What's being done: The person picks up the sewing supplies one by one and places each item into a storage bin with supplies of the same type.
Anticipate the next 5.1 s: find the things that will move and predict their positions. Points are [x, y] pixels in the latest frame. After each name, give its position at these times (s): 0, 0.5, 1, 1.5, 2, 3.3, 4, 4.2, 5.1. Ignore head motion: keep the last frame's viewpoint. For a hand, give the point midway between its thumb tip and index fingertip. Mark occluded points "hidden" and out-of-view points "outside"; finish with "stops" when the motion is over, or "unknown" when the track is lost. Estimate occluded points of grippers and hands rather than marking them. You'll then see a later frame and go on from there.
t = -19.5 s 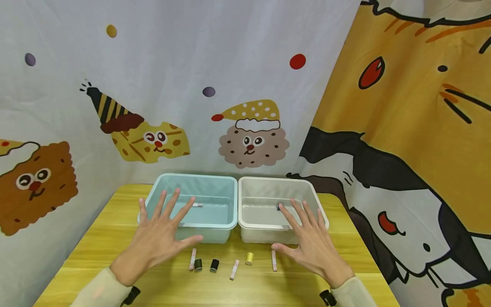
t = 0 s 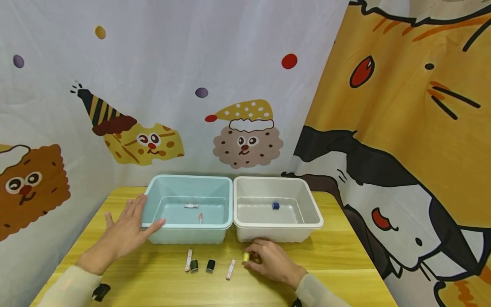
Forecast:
yellow thread spool: [246, 257] [247, 256] [246, 256] [246, 254] [244, 252] [243, 243] [244, 234] [245, 232] [251, 217]
right hand: [245, 260] [246, 260] [246, 259] [246, 257] [244, 255] [243, 246] [245, 238] [246, 235] [250, 221]

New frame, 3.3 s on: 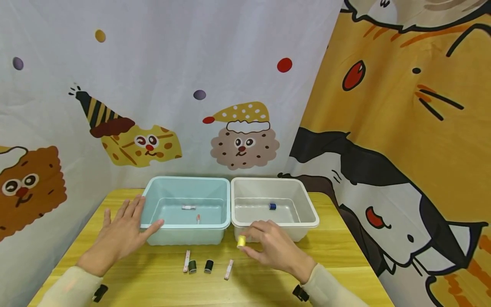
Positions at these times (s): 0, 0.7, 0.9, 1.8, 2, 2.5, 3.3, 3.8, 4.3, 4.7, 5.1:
yellow thread spool: [241, 241] [243, 232] [243, 230] [249, 216] [250, 214] [251, 206] [254, 189] [252, 184] [250, 182] stops
right hand: [241, 244] [243, 236] [244, 234] [248, 220] [249, 217] [251, 210] [253, 193] [251, 188] stops

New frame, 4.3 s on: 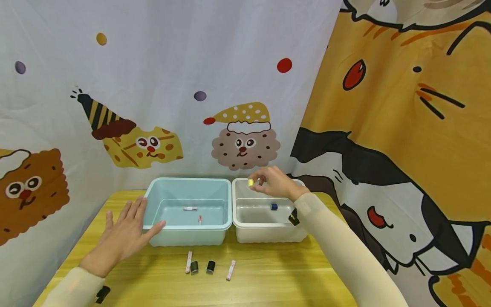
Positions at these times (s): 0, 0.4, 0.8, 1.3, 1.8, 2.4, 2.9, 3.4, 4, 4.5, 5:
yellow thread spool: [251, 182] [249, 183] [249, 184] [246, 188] [244, 188] [249, 217] stops
right hand: [250, 186] [250, 186] [249, 188] [247, 192] [245, 191] [246, 188] [249, 187] [255, 186] [263, 193] [260, 205] [257, 217]

